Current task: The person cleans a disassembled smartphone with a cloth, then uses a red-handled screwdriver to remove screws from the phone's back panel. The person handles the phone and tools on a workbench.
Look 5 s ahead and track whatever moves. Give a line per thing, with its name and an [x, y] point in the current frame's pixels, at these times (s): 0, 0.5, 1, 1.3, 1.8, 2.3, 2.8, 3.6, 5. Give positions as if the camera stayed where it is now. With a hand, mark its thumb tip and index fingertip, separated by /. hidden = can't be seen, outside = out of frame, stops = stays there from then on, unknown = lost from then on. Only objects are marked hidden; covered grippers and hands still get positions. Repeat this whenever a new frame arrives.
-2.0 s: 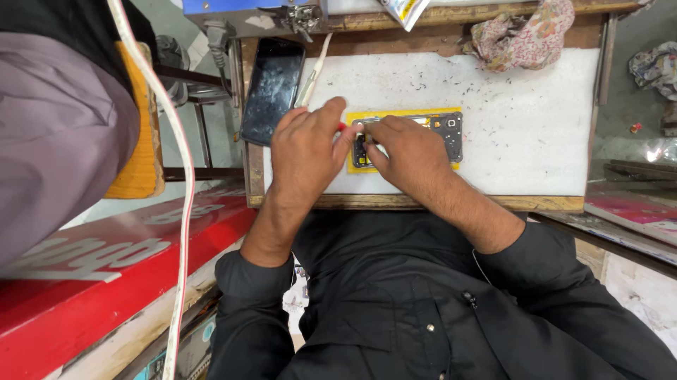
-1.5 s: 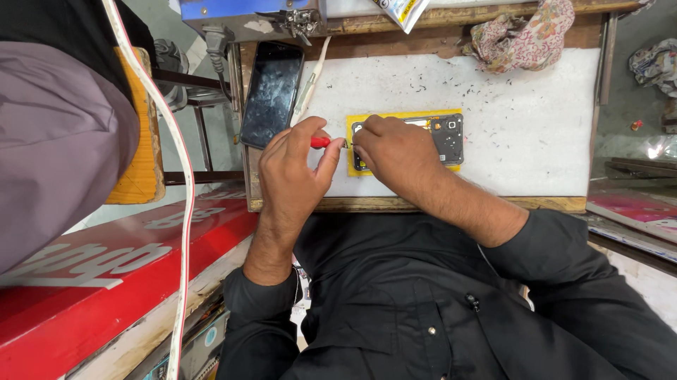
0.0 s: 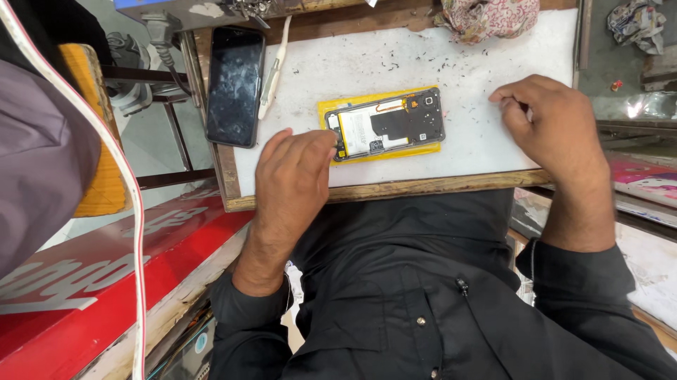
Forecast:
red-handled screwdriver: [332, 146] [329, 142] [333, 129] [321, 141] [337, 145] [333, 144] [327, 137] [339, 147] [299, 158]
left hand: [327, 147]/[328, 132] [333, 146]/[323, 127] [330, 150]/[334, 133] [334, 138]/[317, 123] [327, 144]/[334, 133] [322, 149]/[329, 131] [324, 143]/[320, 121] [321, 155]/[334, 132] [312, 154]/[291, 144]
right hand: [510, 106]/[501, 102] [416, 172]/[405, 167] [384, 186]/[372, 165] [382, 188]/[372, 167] [381, 188]/[371, 168] [378, 188]/[370, 170] [377, 187]/[368, 169] [349, 153]/[341, 134] [333, 149]/[334, 137]

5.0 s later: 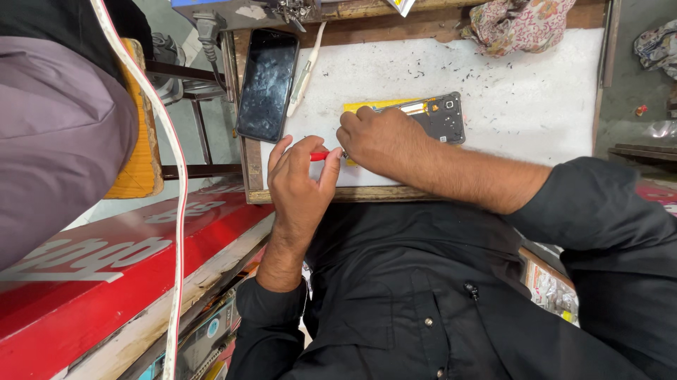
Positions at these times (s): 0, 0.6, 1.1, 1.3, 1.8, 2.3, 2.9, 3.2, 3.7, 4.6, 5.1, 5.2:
red-handled screwdriver: [326, 155] [339, 151] [367, 146] [366, 157] [361, 151] [347, 137] [335, 130] [352, 133] [320, 148] [331, 154] [355, 155] [358, 151]
left hand: [338, 152]/[320, 141] [350, 147]/[333, 134] [360, 162]/[368, 146] [369, 162]/[360, 151] [360, 152]/[353, 138] [353, 139]/[337, 123] [352, 139]/[342, 115] [350, 149]/[356, 126] [329, 146]/[311, 132] [343, 153]/[326, 139] [353, 157]/[348, 147] [357, 159]/[356, 141]
right hand: [357, 149]/[358, 139] [482, 124]/[485, 112] [528, 117]/[517, 112] [530, 114]/[514, 110] [447, 157]/[451, 89] [405, 168]/[400, 140] [368, 153]/[361, 133] [367, 149]/[363, 134] [365, 153]/[362, 141] [462, 129]/[465, 120] [518, 122]/[511, 120] [509, 125]/[496, 120]

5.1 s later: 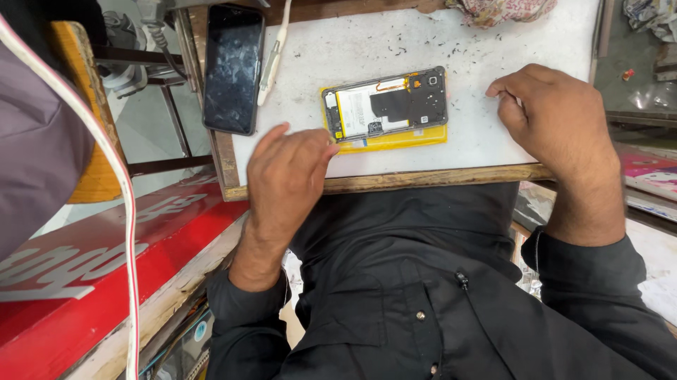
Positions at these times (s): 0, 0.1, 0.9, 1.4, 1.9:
red-handled screwdriver: [332, 144] [335, 140] [326, 128] stops
left hand: [331, 146]/[325, 135] [335, 148]/[332, 128] [332, 144]/[337, 125] [326, 151]/[332, 129] [323, 156]/[326, 142]
right hand: [507, 100]/[499, 97] [497, 103]/[483, 98] [372, 157]/[358, 138] [363, 149]/[354, 135] [351, 146]/[341, 126]

